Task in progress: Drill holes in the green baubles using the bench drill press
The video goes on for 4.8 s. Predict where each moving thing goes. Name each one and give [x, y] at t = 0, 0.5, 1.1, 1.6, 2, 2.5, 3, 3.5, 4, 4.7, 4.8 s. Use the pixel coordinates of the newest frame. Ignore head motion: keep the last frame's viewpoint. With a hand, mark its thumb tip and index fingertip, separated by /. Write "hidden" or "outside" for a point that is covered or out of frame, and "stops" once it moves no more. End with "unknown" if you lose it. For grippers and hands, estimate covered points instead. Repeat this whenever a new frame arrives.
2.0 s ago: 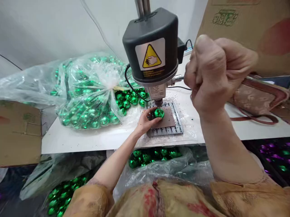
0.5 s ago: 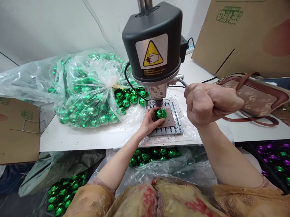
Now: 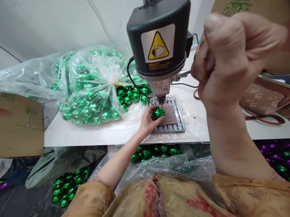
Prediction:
drill press feed lever with red knob: [189, 72] [185, 77] [186, 72] [188, 73] [191, 72] [191, 72] [190, 76] [189, 78] [188, 82] [188, 74] [188, 74]
shiny green bauble: [159, 114] [137, 152] hidden hidden hidden hidden hidden hidden hidden hidden hidden
shiny green bauble: hidden hidden [144, 99] [147, 109] [157, 110] [162, 111] [163, 112] [163, 111] [163, 112] [138, 152] [139, 153]
left hand: [163, 117]/[158, 108] [141, 163]/[149, 155] [148, 102]/[148, 94] [145, 106]/[145, 101] [159, 111]/[156, 103] [165, 116]/[161, 105] [166, 116]/[162, 105] [167, 117]/[160, 107] [166, 116]/[160, 107] [138, 166]/[144, 158] [137, 166]/[143, 159]
right hand: [222, 5]/[211, 69] [200, 49]/[189, 77] [214, 22]/[214, 73] [216, 23]/[213, 74] [214, 20]/[214, 74] [216, 20]/[216, 76] [207, 61]/[213, 94] [202, 77]/[208, 102] [193, 91]/[203, 109] outside/[215, 51] outside/[220, 54]

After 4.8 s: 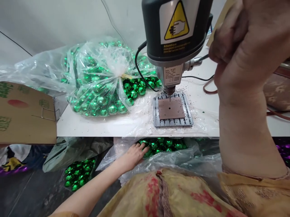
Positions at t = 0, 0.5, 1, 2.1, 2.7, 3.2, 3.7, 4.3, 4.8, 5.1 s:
drill press feed lever with red knob: [205, 57] [204, 55] [208, 54] [216, 51] [209, 58] [206, 62] [207, 67] [208, 58] [205, 56] [207, 55]
shiny green bauble: hidden [139, 87] [144, 95] [169, 105] [169, 105] [169, 105] [170, 105] [158, 145] hidden hidden
left hand: [142, 157]/[148, 151] [145, 91]/[145, 87] [145, 91]/[143, 91] [173, 109]/[167, 99] [173, 110]/[167, 100] [174, 109]/[167, 99] [174, 109]/[167, 100] [161, 153]/[165, 145] [156, 145]/[164, 144] [134, 92]/[136, 87]
right hand: outside/[248, 29] outside/[241, 35] outside/[238, 43] unknown

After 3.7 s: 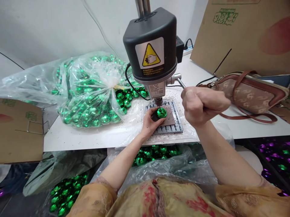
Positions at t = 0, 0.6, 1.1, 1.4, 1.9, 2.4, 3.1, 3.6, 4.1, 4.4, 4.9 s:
drill press feed lever with red knob: [182, 85] [179, 80] [177, 79] [177, 78] [178, 78] [180, 78] [181, 78] [180, 76] [179, 79] [179, 81] [178, 83]
shiny green bauble: [161, 113] [153, 155] hidden hidden hidden hidden hidden hidden hidden hidden hidden
shiny green bauble: hidden hidden hidden hidden [131, 106] [147, 110] [159, 113] stops
left hand: [165, 118]/[158, 109] [155, 162]/[159, 153] [150, 155]/[158, 153] [127, 102]/[129, 97] [132, 109]/[134, 101] [144, 107]/[146, 101] [163, 116]/[157, 106] [165, 118]/[159, 108] stops
right hand: [186, 89]/[195, 108] [207, 1]/[204, 65] [196, 25]/[200, 67] [195, 28]/[196, 71] [194, 31]/[195, 74] [194, 31]/[196, 75] [195, 31]/[199, 76] [192, 32]/[199, 76] [192, 46]/[199, 84] [191, 65]/[202, 95] [189, 80]/[201, 100]

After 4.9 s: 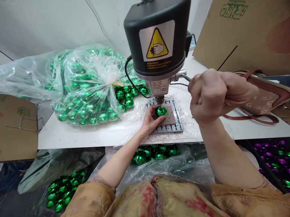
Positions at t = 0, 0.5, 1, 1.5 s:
drill press feed lever with red knob: [188, 79] [187, 82] [189, 71] [188, 73]
shiny green bauble: [161, 112] [161, 111] [158, 118] [149, 152]
left hand: [166, 115]/[160, 107] [167, 115]/[160, 107] [164, 121]/[158, 113] [155, 166]/[160, 159]
right hand: [206, 75]/[210, 100] [195, 91]/[203, 109] outside/[227, 30] outside/[233, 33]

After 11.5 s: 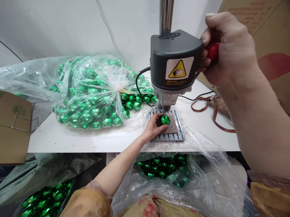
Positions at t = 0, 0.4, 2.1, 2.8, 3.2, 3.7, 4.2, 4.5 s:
drill press feed lever with red knob: [199, 71] [196, 83] [192, 92] [193, 88] [193, 88] stops
shiny green bauble: hidden hidden hidden hidden [139, 104] [159, 116] [165, 120] [165, 120]
left hand: [169, 125]/[164, 115] [169, 125]/[164, 115] [169, 125]/[163, 115] [159, 146]/[161, 140] [145, 106]/[140, 102] [160, 116]/[155, 112] [167, 124]/[163, 114] [168, 125]/[163, 115]
right hand: [205, 17]/[203, 41] [210, 33]/[226, 62] [202, 86]/[211, 109] [214, 56]/[207, 86] [213, 58]/[208, 88] [215, 59]/[211, 89] [215, 58]/[213, 90] [214, 66]/[214, 96]

